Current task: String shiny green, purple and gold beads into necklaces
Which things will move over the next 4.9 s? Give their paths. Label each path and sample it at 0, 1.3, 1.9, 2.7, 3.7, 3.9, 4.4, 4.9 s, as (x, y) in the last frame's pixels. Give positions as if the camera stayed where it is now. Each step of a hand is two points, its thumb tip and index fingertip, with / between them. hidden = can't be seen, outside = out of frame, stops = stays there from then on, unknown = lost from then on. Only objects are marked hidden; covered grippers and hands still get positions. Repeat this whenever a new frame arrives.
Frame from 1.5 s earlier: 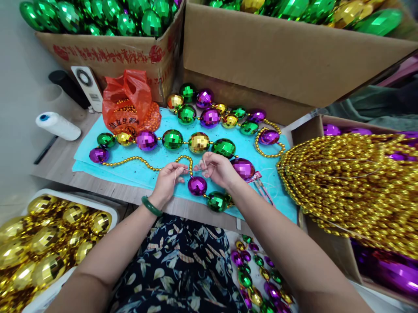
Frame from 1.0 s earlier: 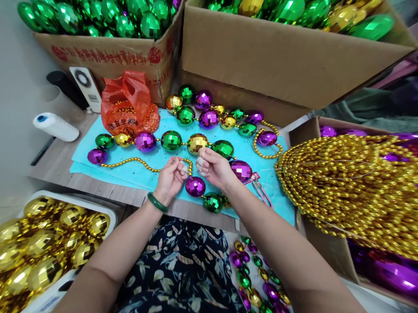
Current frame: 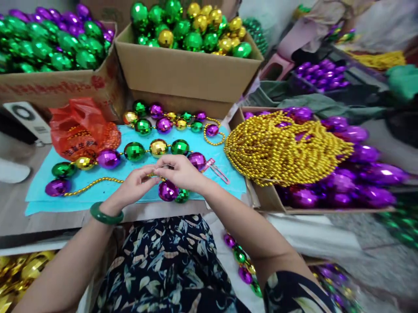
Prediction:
green, purple and gold bead necklace: (158, 149) (169, 156) (162, 154) (159, 153) (165, 153) (167, 152) (162, 150) (161, 149)
pink thread snips: (219, 174) (243, 215) (201, 193) (193, 194) (222, 191) (224, 183) stops
pink lighter: (208, 164) (208, 164) (208, 164) (208, 164) (208, 164) (208, 168) (224, 158) (185, 166)
left hand: (163, 177)/(165, 172) (179, 180)/(174, 180) (183, 180)/(181, 183) (182, 179)/(182, 183) (169, 185)/(176, 184) (176, 186)/(179, 184) (175, 183)/(177, 183) (175, 178)/(178, 175)
right hand: (155, 170)/(157, 174) (245, 216)/(238, 206) (194, 192)/(185, 189) (188, 193)/(183, 192) (220, 188)/(220, 183) (213, 167)/(208, 166) (221, 163)/(221, 160) (187, 169)/(181, 166)

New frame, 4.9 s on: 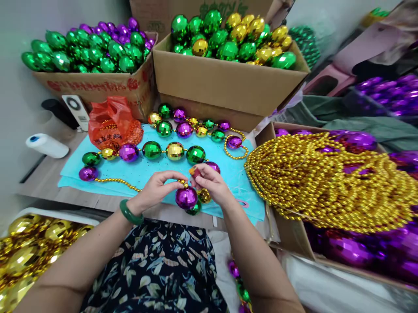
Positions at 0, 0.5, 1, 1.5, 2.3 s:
pink lighter: (195, 174) (190, 175) (187, 166) (189, 176) (189, 176)
left hand: (183, 184)/(187, 182) (181, 180)/(184, 167) (180, 179)/(181, 160) (182, 180)/(181, 169) (181, 181)/(176, 167)
right hand: (196, 177)/(192, 173) (191, 165)/(189, 181) (189, 168)/(186, 169) (188, 166)/(188, 181) (186, 168)/(188, 181)

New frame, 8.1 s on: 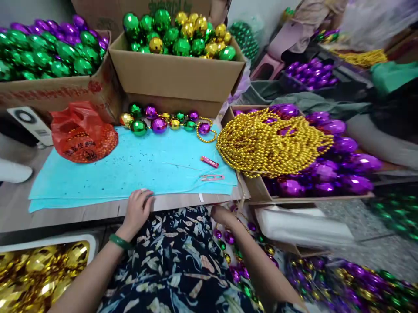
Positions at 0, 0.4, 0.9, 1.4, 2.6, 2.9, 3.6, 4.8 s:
long needle with white thread: (186, 166) (186, 166) (186, 166) (196, 163) (174, 165) (174, 169) (177, 168) (154, 147)
left hand: (151, 197)/(154, 193) (161, 191)/(164, 188) (191, 170)/(190, 170) (188, 164)/(189, 165) (176, 161)/(177, 159) (177, 169)/(179, 165) (177, 173)/(181, 169) (158, 146)/(164, 131)
right hand: (205, 208)/(207, 207) (212, 173)/(208, 172) (205, 170)/(201, 171) (213, 164)/(208, 164) (205, 147)/(206, 150) (183, 159)/(183, 163) (182, 162)/(183, 165) unknown

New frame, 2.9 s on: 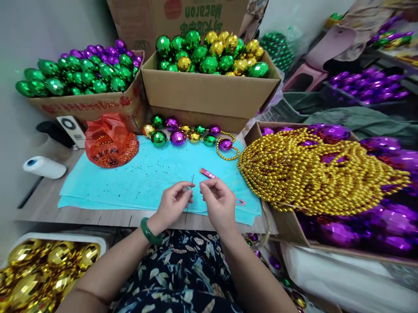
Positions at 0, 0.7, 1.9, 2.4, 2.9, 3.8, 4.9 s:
long needle with white thread: (190, 190) (193, 190) (173, 163) (171, 134) (170, 136) outside (192, 146)
left hand: (193, 191)/(195, 187) (193, 195)/(197, 191) (176, 163)/(183, 148) (170, 133)/(179, 116) (167, 137)/(178, 124) (98, 23)/outside (182, 62)/(182, 63)

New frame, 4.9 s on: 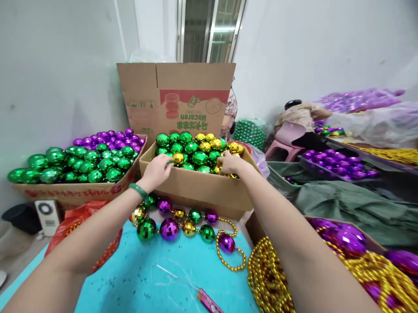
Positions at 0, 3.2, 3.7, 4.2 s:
left hand: (173, 163)/(174, 162) (156, 273)/(156, 248) (170, 194)/(170, 181) (223, 166)/(212, 151)

